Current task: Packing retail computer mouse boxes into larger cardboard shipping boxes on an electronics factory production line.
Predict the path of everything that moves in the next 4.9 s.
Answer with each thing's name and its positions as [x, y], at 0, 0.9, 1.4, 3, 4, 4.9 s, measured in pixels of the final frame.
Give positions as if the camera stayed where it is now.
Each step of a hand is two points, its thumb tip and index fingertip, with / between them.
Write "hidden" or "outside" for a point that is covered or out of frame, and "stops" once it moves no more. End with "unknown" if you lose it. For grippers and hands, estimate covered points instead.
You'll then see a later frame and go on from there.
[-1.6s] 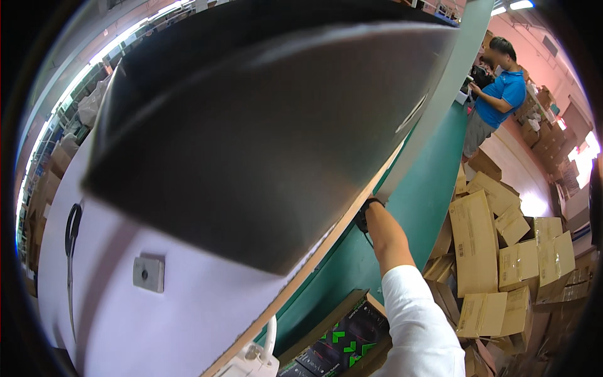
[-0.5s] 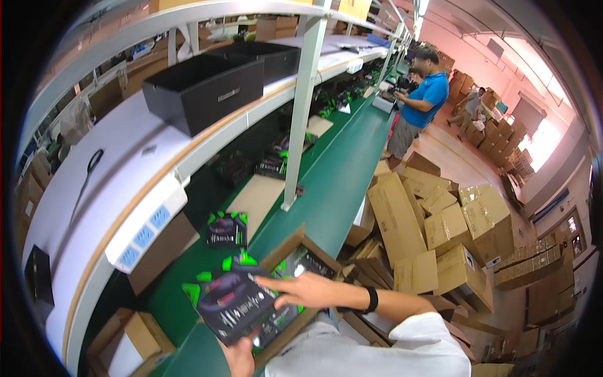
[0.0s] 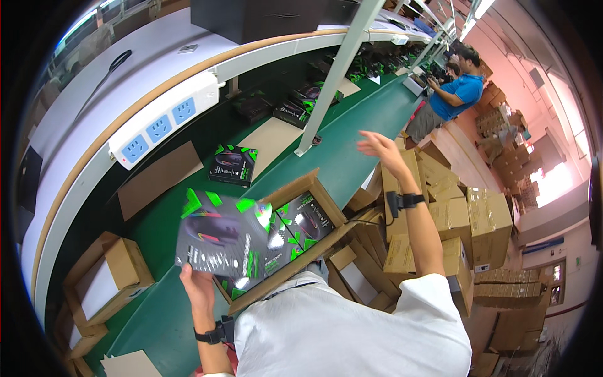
open cardboard shipping carton: [287, 240] [259, 246] [264, 243] [246, 256] [248, 265] [231, 270]
black and green mouse box: [222, 238] [275, 245] [276, 240] [224, 276] [201, 283] [201, 283]
black and green mouse box: [233, 165] [233, 165] [233, 165] [233, 165] hidden [270, 231]
left hand: [185, 265]/[192, 243] [224, 267]/[210, 261] [218, 280]/[205, 269] [199, 299]/[194, 292] [197, 303]/[198, 303] [191, 298]/[187, 292]
right hand: [371, 135]/[361, 133] [292, 239]/[296, 239] [290, 241]/[304, 237] [246, 277]/[262, 269] [238, 183]/[241, 170] [293, 200]/[275, 185]

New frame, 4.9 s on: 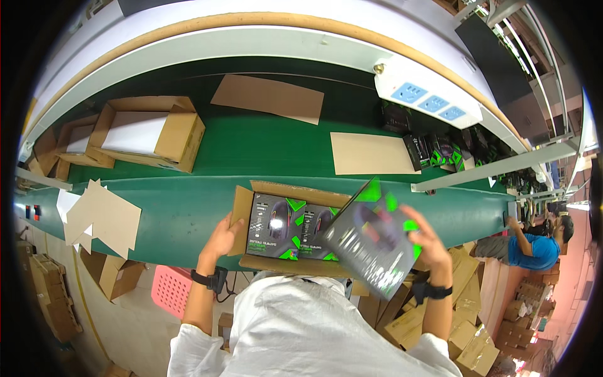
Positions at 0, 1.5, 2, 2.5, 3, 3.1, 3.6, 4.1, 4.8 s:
black and green mouse box: [373, 238] [304, 224] [297, 230] [297, 230] [297, 230] [297, 230] [297, 230] [297, 230] hidden
black and green mouse box: [416, 151] [416, 151] [417, 154] [412, 154] [413, 192] [407, 213] [336, 232] [367, 230] [350, 250]
white and brown liner sheet: [269, 98] [269, 98] [269, 98] [282, 104] [313, 103] [292, 97] [167, 192] [335, 243] [304, 217]
left hand: [241, 221]/[239, 211] [197, 248]/[178, 224] [273, 128]/[272, 113] [281, 127]/[270, 114] [271, 110]/[276, 89] [247, 101]/[241, 84] [94, 146]/[98, 126] [300, 123]/[315, 113] [251, 246]/[255, 218]
right hand: [411, 234]/[403, 209] [334, 239]/[330, 223] [410, 166]/[426, 171] [400, 165]/[418, 161] [408, 229]/[411, 209] [406, 252]/[407, 225] [352, 259]/[349, 238] [336, 255]/[363, 245] [349, 234]/[358, 226]

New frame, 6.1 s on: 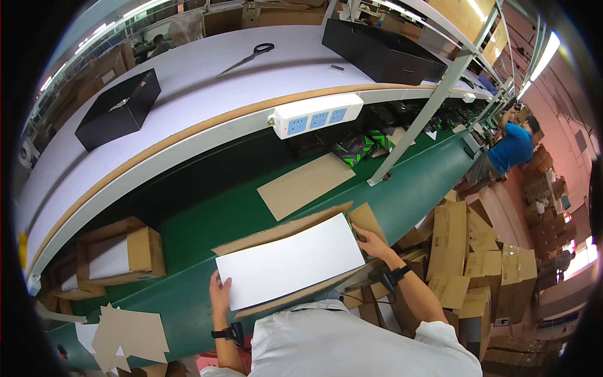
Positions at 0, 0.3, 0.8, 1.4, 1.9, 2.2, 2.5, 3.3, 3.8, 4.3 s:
open cardboard shipping carton: [297, 262] [297, 262] [297, 262] [297, 262] [297, 262] [297, 262] [297, 262] [290, 262] [291, 259] [179, 222]
black and green mouse box: hidden hidden [338, 235] [350, 231] [337, 244] [327, 247] [341, 244] hidden hidden hidden
white and brown liner sheet: [290, 261] [289, 261] [282, 267] [286, 266] [258, 275] [244, 282] [287, 267] [301, 256] [183, 219] [183, 219]
left hand: [228, 280]/[218, 271] [228, 283]/[218, 272] [227, 284]/[217, 274] [227, 282]/[217, 273] [199, 295]/[192, 286] [188, 302]/[183, 292] [243, 279]/[239, 271] [226, 290]/[222, 284] [231, 296]/[223, 290] [126, 255]/[120, 252]
right hand: [352, 242]/[350, 227] [350, 241]/[346, 234] [336, 252]/[338, 247] [350, 240]/[351, 231] [339, 241]/[345, 218] [336, 242]/[344, 223] [326, 238]/[330, 236] [357, 218]/[357, 213] [366, 243]/[365, 242] [262, 230]/[255, 221]

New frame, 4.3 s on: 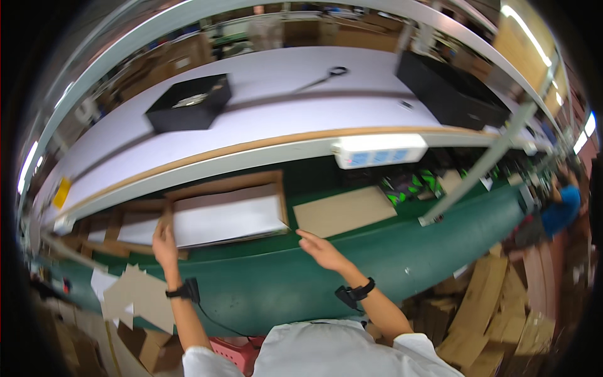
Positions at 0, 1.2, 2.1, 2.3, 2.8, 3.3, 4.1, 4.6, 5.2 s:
open cardboard shipping carton: [226, 212] hidden hidden [211, 209] stops
open cardboard shipping carton: hidden [531, 346] [476, 292] [378, 270] [310, 287] [303, 296] stops
black and green mouse box: [400, 187] [400, 187] [400, 187] [400, 187] [400, 187] [400, 187] [377, 197] [423, 246] [331, 293]
white and brown liner sheet: [344, 211] [344, 211] [344, 211] [344, 211] [344, 211] [344, 211] [346, 209] [353, 206] [292, 250]
left hand: [167, 226]/[162, 222] [307, 260]/[306, 251] [338, 229]/[349, 224] [324, 256]/[324, 241] [252, 280]/[249, 263] [289, 223]/[288, 205] [316, 206]/[319, 195] [275, 229]/[287, 214] [228, 259]/[228, 241]
right hand: [303, 242]/[299, 232] [518, 363]/[524, 370] [430, 295]/[439, 291] [311, 307]/[312, 293] [415, 285]/[416, 272] [396, 196]/[405, 197] [370, 204]/[373, 209] [435, 255]/[422, 256] [351, 271]/[345, 277]

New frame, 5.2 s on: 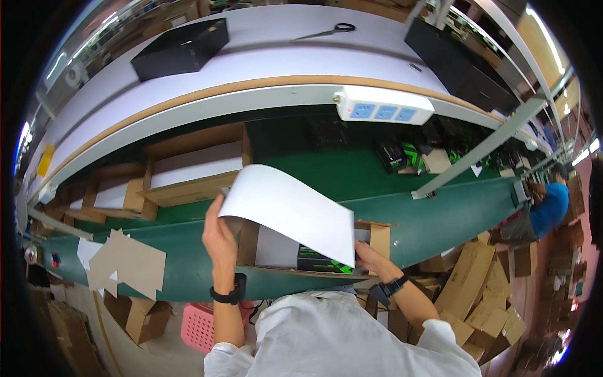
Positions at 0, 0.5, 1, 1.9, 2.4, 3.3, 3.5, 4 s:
open cardboard shipping carton: [311, 250] [311, 250] [342, 252] [331, 252] [330, 245] [340, 250] stops
black and green mouse box: [325, 259] [377, 252] [379, 260] [292, 252] [291, 242] stops
black and green mouse box: [412, 156] [412, 156] [412, 156] [412, 156] [412, 156] [412, 156] [406, 159] [394, 178]
black and green mouse box: [329, 132] [329, 132] [329, 132] [329, 132] [329, 132] [329, 132] [329, 132] [317, 157]
white and brown liner sheet: [290, 209] [208, 241] [203, 262] stops
left hand: [219, 218]/[220, 197] [207, 287]/[188, 275] [269, 251]/[268, 229] [264, 257]/[259, 239] [261, 265]/[252, 247] [239, 161]/[242, 154] [288, 146]/[289, 128] [299, 179]/[300, 156]
right hand: [347, 238]/[339, 243] [394, 250]/[401, 247] [397, 259]/[406, 253] [304, 252]/[313, 256] [392, 259]/[396, 247] [429, 181]/[431, 173] [401, 168]/[418, 157] [390, 201]/[398, 188]

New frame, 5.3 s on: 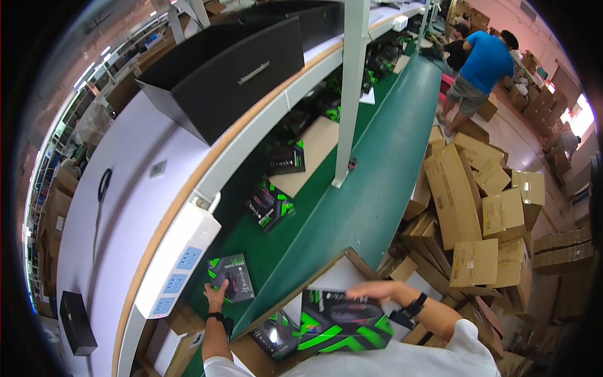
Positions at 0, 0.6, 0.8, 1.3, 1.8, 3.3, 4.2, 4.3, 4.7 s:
black and green mouse box: [344, 320] [347, 282] [348, 279] [344, 276] [349, 275] [347, 267] [354, 262] [351, 264] [350, 270]
black and green mouse box: [231, 278] [272, 352] [304, 333] [305, 314] [306, 319] [314, 302] [316, 299] [314, 302] [304, 315]
left hand: [228, 286]/[203, 287] [249, 354]/[236, 342] [284, 331]/[280, 327] [288, 317]/[286, 310] [285, 322]/[282, 316] [330, 322]/[320, 316] [330, 318]/[318, 309] [325, 319]/[316, 311] [301, 334]/[297, 322]
right hand: [348, 294]/[343, 305] [364, 282]/[367, 261] [362, 295]/[350, 268] [367, 288]/[347, 261] [348, 270]/[354, 247] [352, 254]/[355, 234] [361, 247]/[364, 241] [358, 251]/[360, 247] [355, 257]/[360, 254]

